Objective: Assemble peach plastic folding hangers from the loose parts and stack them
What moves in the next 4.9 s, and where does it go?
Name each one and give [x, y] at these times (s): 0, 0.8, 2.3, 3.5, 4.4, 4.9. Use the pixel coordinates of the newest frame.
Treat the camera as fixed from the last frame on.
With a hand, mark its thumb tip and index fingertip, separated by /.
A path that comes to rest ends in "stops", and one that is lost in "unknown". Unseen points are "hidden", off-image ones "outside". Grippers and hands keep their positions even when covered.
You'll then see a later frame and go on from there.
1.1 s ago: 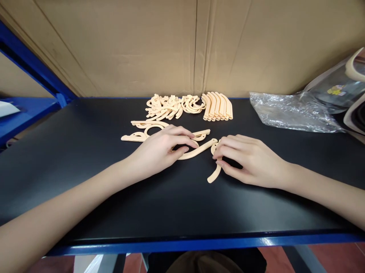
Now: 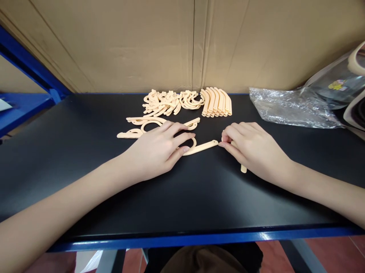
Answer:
peach plastic folding hanger: [188, 140] [187, 145] [186, 142] [184, 137] [181, 136] [181, 135]
peach plastic curved hook piece: [239, 155] [223, 136] [217, 152] [221, 141] [217, 148] [220, 147]
left hand: [188, 147]/[195, 138] [196, 155]/[191, 145] [207, 161]/[194, 161] [205, 149]/[193, 151] [209, 155]/[198, 158] [208, 154]/[197, 158]
right hand: [224, 142]/[228, 145] [217, 142]/[219, 137] [217, 158]/[208, 155] [215, 148]/[214, 143] [213, 152]/[206, 145] [212, 150]/[207, 148]

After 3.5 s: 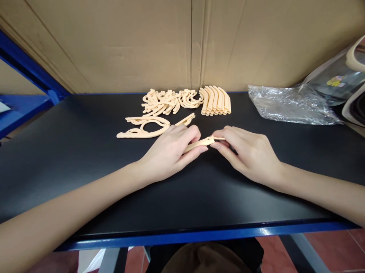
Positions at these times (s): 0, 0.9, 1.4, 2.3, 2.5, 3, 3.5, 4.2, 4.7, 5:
peach plastic folding hanger: [184, 135] [180, 134] [180, 134] [183, 135] [182, 135] [182, 135] [189, 145] [191, 148] [194, 149] [194, 150]
peach plastic curved hook piece: [220, 139] [217, 145] [219, 145] [214, 151] [217, 151] [217, 153] [231, 156] [208, 144] [209, 150] [210, 154]
left hand: [205, 147]/[192, 149] [208, 152]/[198, 156] [208, 152]/[197, 156] [208, 155]/[197, 159] [208, 154]/[198, 159] [206, 156]/[201, 158] [196, 144]/[198, 140] [192, 145]/[199, 140] stops
right hand: [214, 145]/[214, 141] [212, 149]/[206, 143] [211, 148]/[207, 146] [213, 155]/[213, 158] [212, 154]/[208, 148] [212, 159]/[202, 138] [218, 159]/[210, 143] [222, 157]/[212, 158] [213, 168]/[206, 153] [212, 174]/[210, 156]

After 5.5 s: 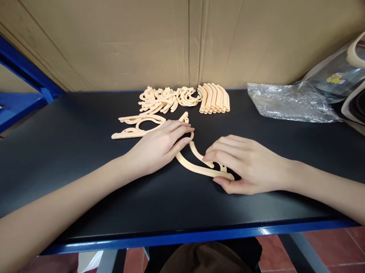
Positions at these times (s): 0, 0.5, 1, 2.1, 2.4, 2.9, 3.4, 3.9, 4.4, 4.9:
peach plastic folding hanger: [193, 149] [191, 145] [199, 144] [206, 141] [203, 142] [199, 149] [199, 152] [199, 153] [196, 150] [172, 127]
peach plastic curved hook piece: [208, 162] [212, 149] [216, 138] [212, 128] [203, 130] hidden hidden hidden hidden hidden
left hand: [191, 139]/[194, 132] [190, 139]/[196, 125] [180, 139]/[202, 129] [195, 151]/[201, 123] [198, 156]/[202, 125] [202, 169]/[206, 128] [203, 177]/[208, 130] [202, 178]/[208, 130] [200, 170]/[208, 131] [180, 143]/[183, 104]
right hand: [216, 175]/[210, 165] [220, 165]/[205, 160] [227, 142]/[209, 140] [209, 157]/[212, 132] [213, 155]/[207, 136] [211, 171]/[201, 144] [215, 167]/[197, 147] [214, 168]/[197, 150] [209, 165]/[203, 139] [215, 147]/[211, 130]

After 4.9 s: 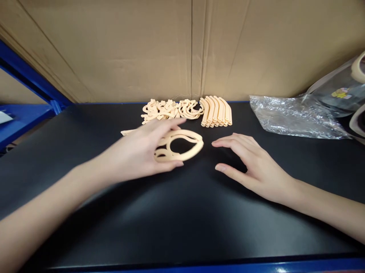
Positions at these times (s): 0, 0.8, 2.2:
peach plastic folding hanger: [174, 146] [142, 135] [138, 137]
left hand: [181, 162]/[185, 122] [144, 146]/[149, 117] [123, 146]/[132, 116]
right hand: [218, 167]/[214, 148] [215, 171]/[210, 157] [215, 171]/[210, 158]

